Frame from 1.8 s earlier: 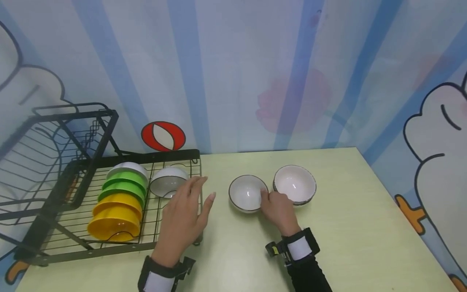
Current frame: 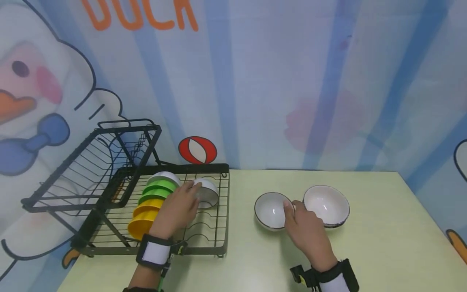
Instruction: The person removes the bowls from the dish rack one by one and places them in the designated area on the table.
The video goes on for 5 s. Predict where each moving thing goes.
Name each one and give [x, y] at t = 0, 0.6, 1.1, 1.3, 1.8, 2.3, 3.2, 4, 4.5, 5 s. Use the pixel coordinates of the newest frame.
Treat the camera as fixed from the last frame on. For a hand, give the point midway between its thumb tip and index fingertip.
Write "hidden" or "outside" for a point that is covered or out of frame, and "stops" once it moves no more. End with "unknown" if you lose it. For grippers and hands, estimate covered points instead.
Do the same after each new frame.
white bowl with dark rim: [204, 192] [204, 192] [206, 192] [206, 191] [205, 188] [206, 184] [211, 182] [215, 184] [218, 183] [225, 184]
left hand: [202, 188] [208, 181] [207, 184] [208, 185] [206, 183] [207, 179] [209, 182] [211, 184] [213, 183] [219, 184]
right hand: [285, 199] [286, 194] [284, 196] [284, 197] [284, 200] [282, 200] [279, 202] [278, 203] [272, 202] [268, 198]

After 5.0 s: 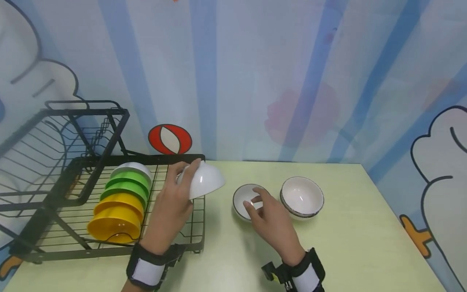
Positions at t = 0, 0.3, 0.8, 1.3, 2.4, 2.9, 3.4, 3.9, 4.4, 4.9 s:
white bowl with dark rim: [204, 180] [212, 183] [221, 189] [232, 195] [240, 201] [248, 192] [259, 183] [264, 183] [260, 187] [255, 193]
left hand: [196, 179] [202, 181] [212, 187] [220, 191] [227, 194] [233, 190] [232, 187] stops
right hand: [247, 193] [245, 193] [245, 191] [248, 192] [247, 192] [259, 195] [268, 188] [271, 189] [271, 195] [268, 199]

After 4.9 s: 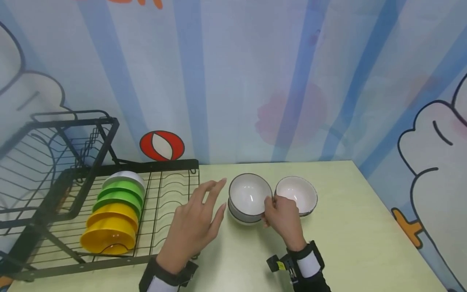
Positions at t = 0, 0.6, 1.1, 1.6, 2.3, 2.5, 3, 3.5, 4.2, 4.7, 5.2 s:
white bowl with dark rim and red flower: [245, 221] [245, 221] [245, 221] [252, 215] stops
white bowl with dark rim: [250, 195] [248, 201] [249, 200] [255, 196] [261, 194] stops
left hand: [224, 190] [224, 189] [222, 188] [220, 188] [199, 185] [166, 184] [116, 214] [123, 227] [121, 223] [120, 222] [123, 218]
right hand: [263, 200] [263, 206] [264, 207] [268, 205] [270, 201] [267, 201] [256, 206] [254, 206] stops

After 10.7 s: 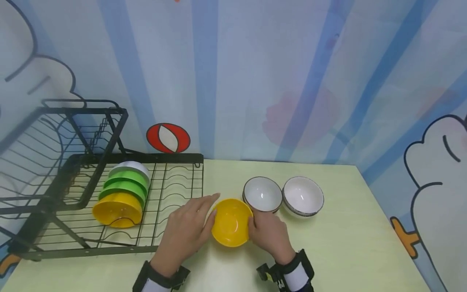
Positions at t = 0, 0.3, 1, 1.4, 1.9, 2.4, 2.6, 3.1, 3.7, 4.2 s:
left hand: [218, 200] [217, 199] [216, 198] [197, 190] [135, 185] [130, 194] [133, 198] [130, 200] [127, 200] [122, 197]

